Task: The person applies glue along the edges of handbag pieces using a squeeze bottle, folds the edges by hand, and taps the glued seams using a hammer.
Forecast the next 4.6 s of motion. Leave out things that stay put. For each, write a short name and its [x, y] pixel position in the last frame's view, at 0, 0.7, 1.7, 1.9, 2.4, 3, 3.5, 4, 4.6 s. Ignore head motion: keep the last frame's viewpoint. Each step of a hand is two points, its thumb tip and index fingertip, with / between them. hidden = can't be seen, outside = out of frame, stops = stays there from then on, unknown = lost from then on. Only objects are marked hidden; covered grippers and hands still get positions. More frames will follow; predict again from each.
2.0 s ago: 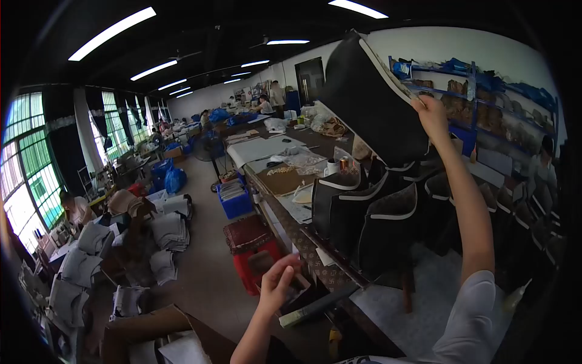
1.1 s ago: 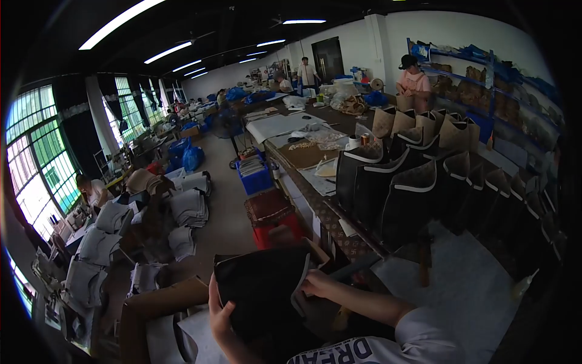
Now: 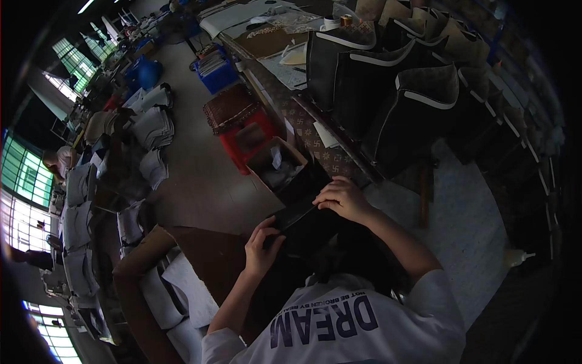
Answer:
black handbag body with white trim: [305, 227] [300, 232] [320, 219] [320, 221] [319, 218] [311, 219] [308, 224] [302, 224] [302, 221]
hammer with wooden handle: [426, 191] [426, 191] [441, 183] [424, 196] [371, 179] [360, 192] [354, 199] [335, 211] [325, 216]
left hand: [283, 238]/[276, 231] [278, 239]/[279, 232] [346, 197]/[353, 184] [347, 196]/[355, 184] [333, 203]/[337, 192] [308, 220]/[311, 212] [303, 224]/[307, 215] [296, 224]/[297, 215] [285, 230]/[286, 222]
right hand: [319, 208]/[318, 204] [290, 219]/[296, 216] [440, 181]/[443, 177] [422, 198]/[421, 190] [366, 183]/[368, 171] [351, 193]/[353, 184] [342, 195]/[344, 187] [326, 211]/[323, 198] [313, 224]/[310, 213]

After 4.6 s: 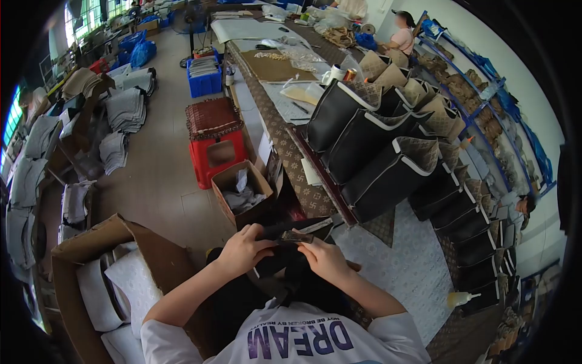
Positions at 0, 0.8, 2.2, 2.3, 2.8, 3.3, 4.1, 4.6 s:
black handbag body with white trim: [289, 246] [273, 246] [268, 231] [264, 219] [292, 251] [292, 249] [291, 246] [290, 244]
hammer with wooden handle: [311, 244] [287, 235] [366, 231] [364, 236] [361, 240] [352, 240] stops
left hand: [271, 252]/[274, 244] [261, 278]/[236, 224] [221, 207]/[226, 210] [215, 197]/[209, 185] [265, 276]/[255, 254] [256, 257]/[253, 252] [254, 254]/[264, 248] [263, 252]/[260, 247]
right hand: [300, 249]/[299, 240] [285, 236]/[279, 221] [359, 233]/[358, 222] [358, 238]/[357, 226] [352, 240]/[355, 234] [346, 242]/[347, 236] [348, 241]/[350, 231] [351, 241]/[354, 229]

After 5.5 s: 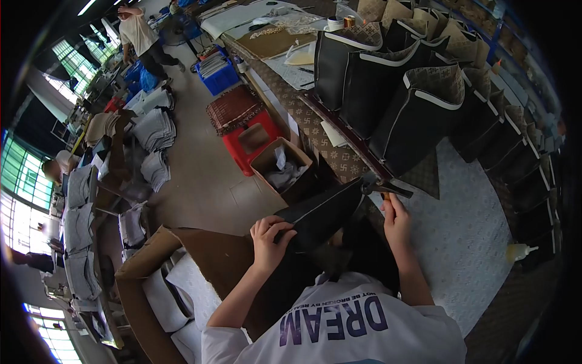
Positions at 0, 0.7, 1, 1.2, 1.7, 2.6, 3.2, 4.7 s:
black handbag body with white trim: [320, 215] [330, 215] [331, 214] [334, 214] [333, 217] [331, 221] [331, 217] [310, 223]
hammer with wooden handle: [387, 197] [386, 196] [386, 198] [386, 197] [403, 196] [388, 179] [370, 182] [333, 199]
left hand: [292, 233]/[288, 227] [302, 222]/[304, 217] [303, 225]/[314, 214] [318, 224]/[324, 210] [351, 198]/[360, 185] [345, 203]/[348, 191] [328, 213]/[327, 205] [294, 235]/[292, 227]
right hand: [387, 202]/[387, 190] [386, 202]/[388, 190] [386, 203]/[387, 192] [386, 202]/[388, 193] [403, 201]/[403, 192] [383, 178]/[383, 165] [364, 187]/[364, 175] [328, 205]/[321, 187]

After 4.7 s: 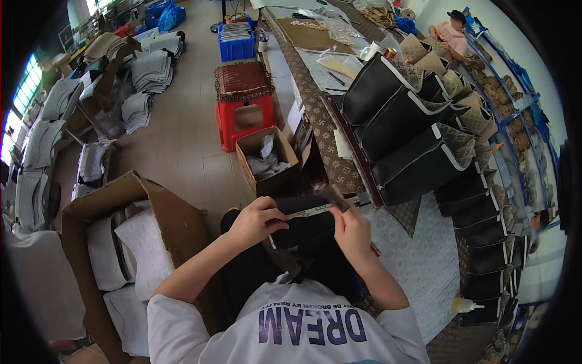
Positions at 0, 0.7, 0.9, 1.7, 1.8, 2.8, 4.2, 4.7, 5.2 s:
black handbag body with white trim: [305, 221] [302, 219] [296, 222] [307, 216] [311, 216] [378, 268] hidden hidden hidden
black handbag body with white trim: [423, 166] [423, 166] [423, 166] [423, 166] [423, 166] [423, 166] [423, 166] [435, 165] [252, 191]
hammer with wooden handle: [341, 206] [302, 226] [312, 211] [389, 205] [390, 201] [424, 270] [421, 268] stops
left hand: [283, 228]/[284, 219] [279, 251]/[255, 193] [279, 250]/[254, 193] [284, 254]/[269, 196] [283, 252]/[269, 196] [372, 280]/[447, 18] [424, 77]/[427, 77] [429, 158]/[427, 156] [126, 127]/[117, 111]
right hand: [333, 210]/[334, 191] [298, 229]/[291, 211] [303, 217]/[300, 195] [385, 203]/[387, 193] [386, 203]/[389, 194] [415, 264]/[423, 254] [415, 265]/[420, 257] [447, 242]/[457, 234] [355, 211]/[383, 178]

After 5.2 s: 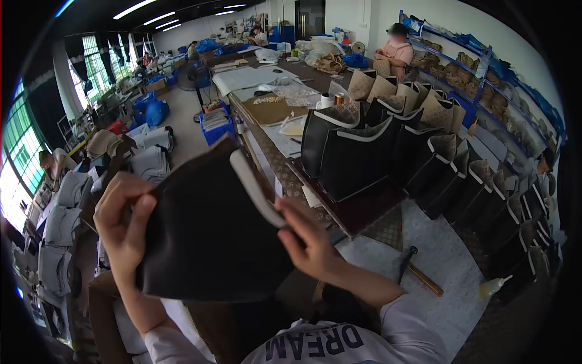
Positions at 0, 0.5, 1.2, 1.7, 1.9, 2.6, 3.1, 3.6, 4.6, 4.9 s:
black handbag body with white trim: [214, 232] [218, 280] [288, 256] [289, 265] [291, 266] [300, 257] [304, 260] [304, 262] [300, 263] [298, 264]
hammer with wooden handle: [418, 272] [418, 272] [418, 272] [418, 272] [418, 272] [418, 272] [418, 271] [410, 247] [336, 236] [332, 235]
left hand: [150, 197]/[146, 194] [206, 245]/[207, 241] [276, 265]/[276, 243] [265, 276]/[266, 268] [270, 277]/[277, 263] [282, 264]/[288, 254] [315, 249]/[322, 237] [320, 248]/[334, 232] [300, 256]/[304, 249] [288, 262]/[291, 255]
right hand: [281, 232]/[282, 204] [243, 274]/[247, 252] [296, 257]/[296, 248] [301, 251]/[303, 247] [302, 251]/[302, 247] [367, 235]/[364, 227] [406, 270]/[414, 261] [406, 252]/[404, 248] [331, 237]/[330, 227] [325, 234]/[326, 227]

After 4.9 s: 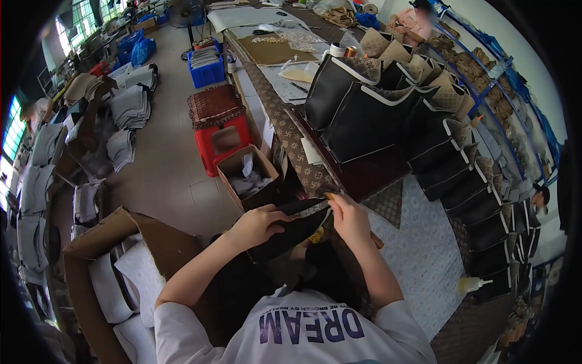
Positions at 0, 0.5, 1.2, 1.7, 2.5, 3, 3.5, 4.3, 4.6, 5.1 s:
black handbag body with white trim: [291, 230] [281, 231] [273, 232] [271, 230] [287, 227] [282, 226] [272, 203] [290, 228] [296, 230] [303, 226]
hammer with wooden handle: [340, 207] [317, 214] [316, 213] [276, 234] [342, 211] [363, 201] [382, 186] [384, 194] stops
left hand: [283, 231]/[288, 223] [270, 238]/[272, 229] [255, 246]/[259, 234] [259, 266]/[231, 214] [235, 222]/[239, 225] [258, 225]/[275, 229] [218, 182]/[207, 170] [265, 243]/[267, 232] [278, 237]/[282, 224] [321, 219]/[330, 206]
right hand: [331, 204]/[332, 194] [312, 217]/[309, 206] [309, 214]/[305, 200] [275, 238]/[262, 221] [339, 214]/[336, 202] [358, 199]/[359, 189] [378, 185]/[379, 173] [322, 208]/[315, 204] [324, 206]/[317, 199] [370, 185]/[379, 176]

